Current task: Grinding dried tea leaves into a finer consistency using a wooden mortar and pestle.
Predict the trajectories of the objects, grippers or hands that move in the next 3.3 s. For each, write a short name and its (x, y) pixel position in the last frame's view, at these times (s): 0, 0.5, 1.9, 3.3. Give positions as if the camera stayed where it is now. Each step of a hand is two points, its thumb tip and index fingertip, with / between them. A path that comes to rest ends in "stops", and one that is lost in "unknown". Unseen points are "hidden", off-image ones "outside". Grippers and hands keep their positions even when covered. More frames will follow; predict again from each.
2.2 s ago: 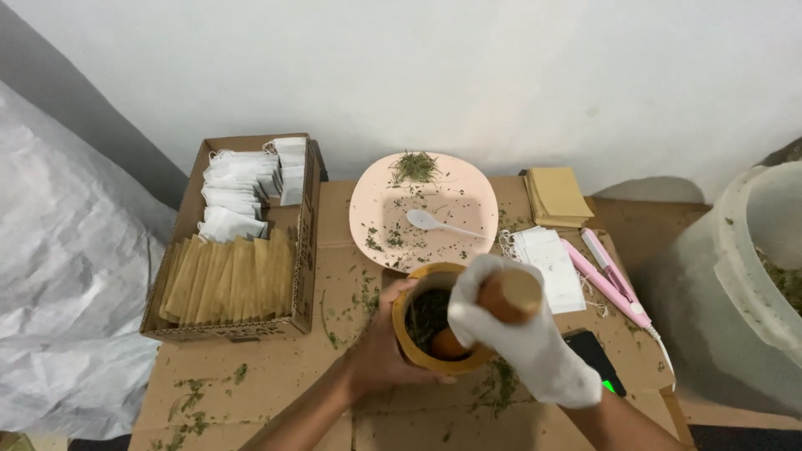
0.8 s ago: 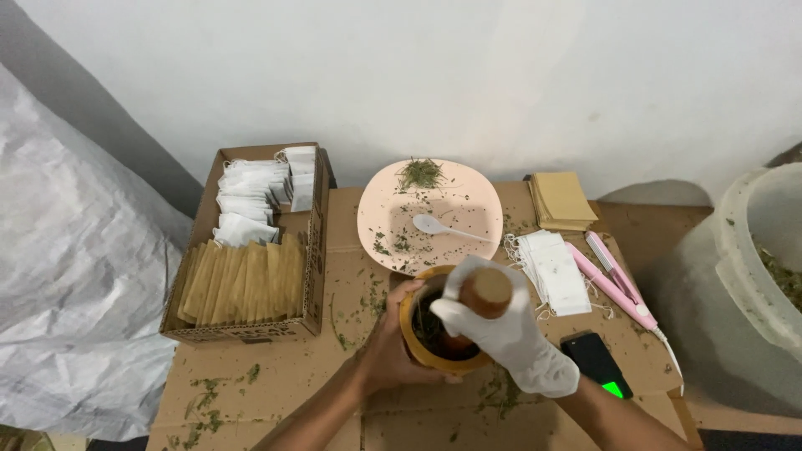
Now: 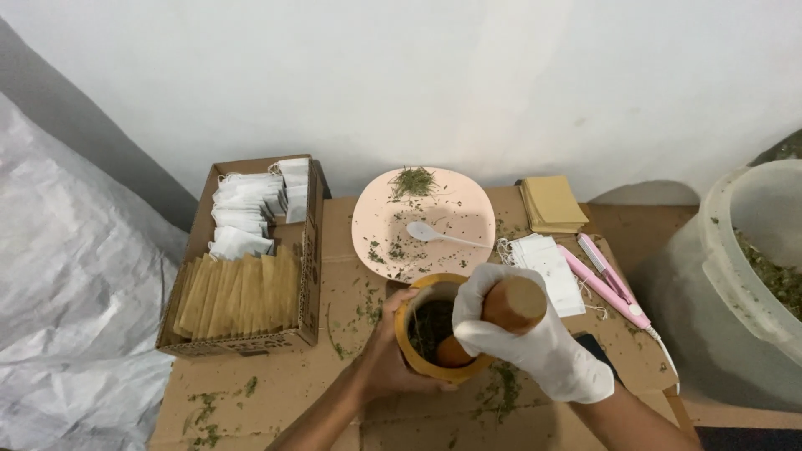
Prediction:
wooden pestle: (497, 318) (485, 302) (468, 317) (464, 336)
right hand: (449, 329)/(466, 326) (444, 305)/(454, 288) (423, 321)/(440, 322) (416, 344)/(439, 344)

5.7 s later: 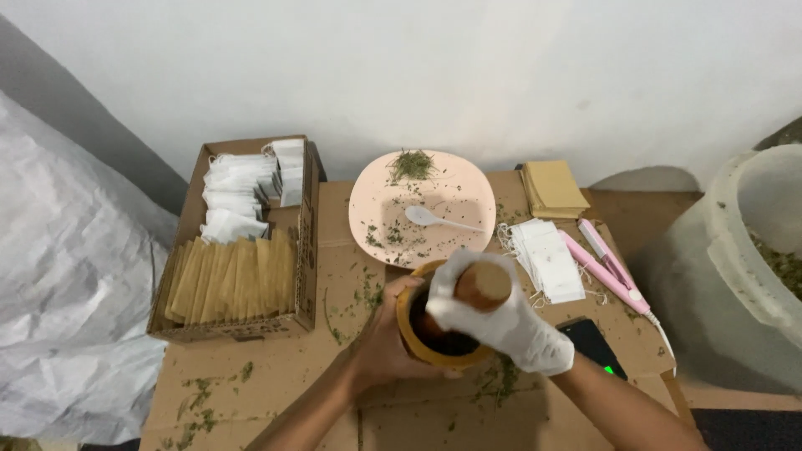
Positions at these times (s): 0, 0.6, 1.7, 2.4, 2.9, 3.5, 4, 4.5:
wooden pestle: (471, 296) (472, 303) (491, 284) (490, 299) (476, 297) (482, 302) (497, 305) (501, 304)
left hand: (446, 375)/(419, 279) (449, 376)/(420, 278) (448, 379)/(423, 285) (449, 378)/(424, 284) (467, 377)/(439, 282) (456, 380)/(433, 289) (450, 378)/(428, 283) (455, 385)/(434, 285)
right hand: (428, 301)/(442, 297) (424, 304)/(440, 299) (445, 280)/(460, 289) (436, 292)/(452, 298) (427, 296)/(440, 294) (420, 304)/(438, 303) (432, 304)/(447, 304) (456, 302)/(468, 307)

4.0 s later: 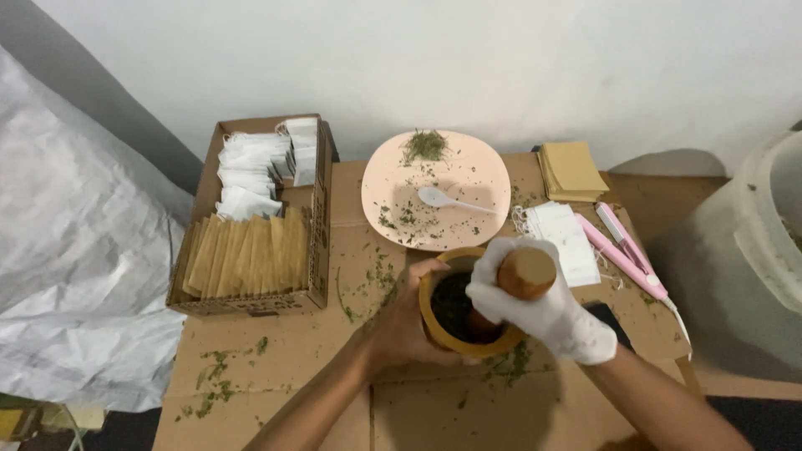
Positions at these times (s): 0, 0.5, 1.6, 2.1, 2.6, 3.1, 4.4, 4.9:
wooden pestle: (513, 286) (517, 284) (527, 280) (525, 271) (497, 301) (513, 261) (501, 278) (508, 276)
right hand: (446, 283)/(461, 283) (471, 282)/(483, 287) (477, 278)/(492, 280) (485, 269)/(505, 272) (443, 309)/(453, 299) (465, 267)/(480, 268) (453, 274)/(474, 274) (456, 275)/(473, 276)

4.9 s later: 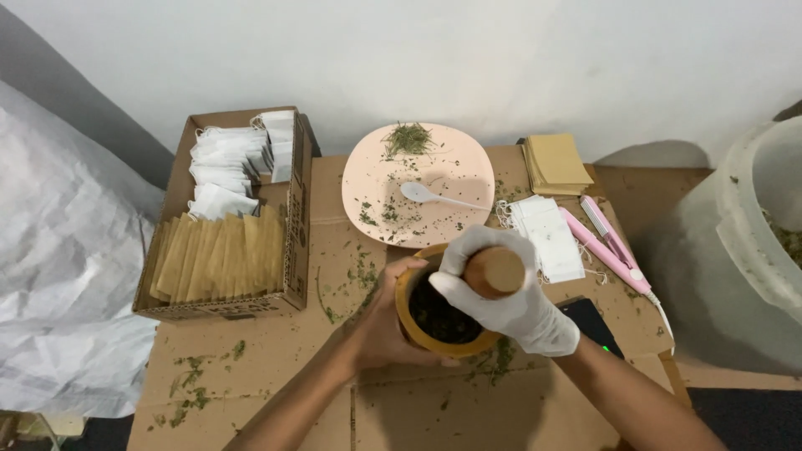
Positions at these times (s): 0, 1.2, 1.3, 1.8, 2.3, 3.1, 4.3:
wooden pestle: (486, 274) (471, 280) (466, 276) (474, 286) (488, 274) (480, 266) (480, 276)
right hand: (433, 274)/(451, 275) (416, 288)/(435, 283) (416, 282)/(436, 278) (416, 297)/(433, 286) (443, 274)/(458, 278) (440, 274)/(457, 272) (435, 283)/(452, 281)

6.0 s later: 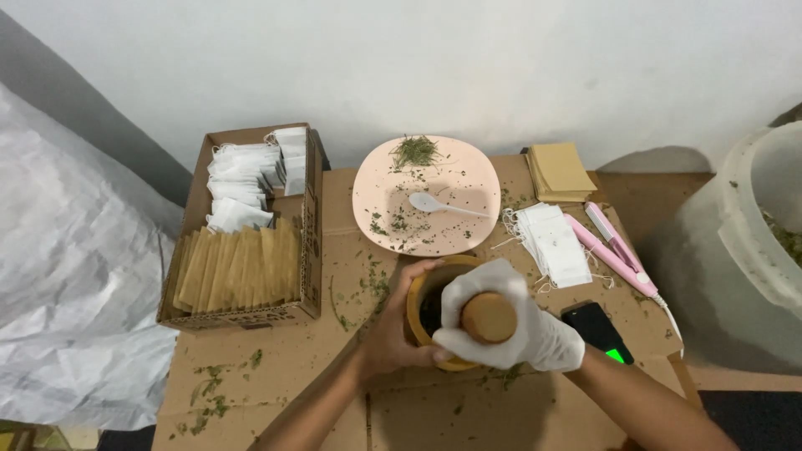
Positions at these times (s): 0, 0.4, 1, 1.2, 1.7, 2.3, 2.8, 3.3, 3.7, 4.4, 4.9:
wooden pestle: (484, 318) (481, 292) (489, 275) (506, 290) (512, 291) (470, 328) (482, 286) (489, 299) (498, 299) (485, 312) (504, 304)
right hand: (432, 332)/(453, 330) (435, 310)/(452, 299) (442, 287)/(458, 281) (458, 305)/(471, 287) (465, 324)/(475, 297) (414, 327)/(441, 339) (433, 306)/(453, 293) (436, 311)/(451, 301) (431, 307)/(445, 294) (432, 330)/(450, 324) (434, 331)/(449, 319)

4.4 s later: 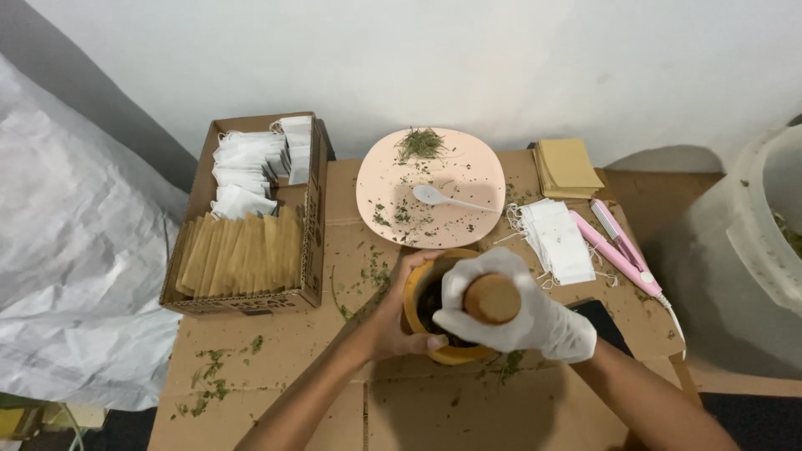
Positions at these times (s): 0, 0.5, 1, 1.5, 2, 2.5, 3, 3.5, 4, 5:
wooden pestle: (486, 302) (506, 295) (512, 288) (524, 275) (523, 290) (532, 295) (534, 285) (511, 282) (505, 285) (506, 288)
right hand: (432, 318)/(450, 313) (434, 319)/(450, 308) (448, 308)/(466, 301) (465, 302)/(484, 297) (459, 315)/(472, 305) (443, 317)/(463, 308) (447, 312)/(458, 290) (459, 311)/(471, 289) (454, 304)/(470, 295) (454, 309)/(469, 297)

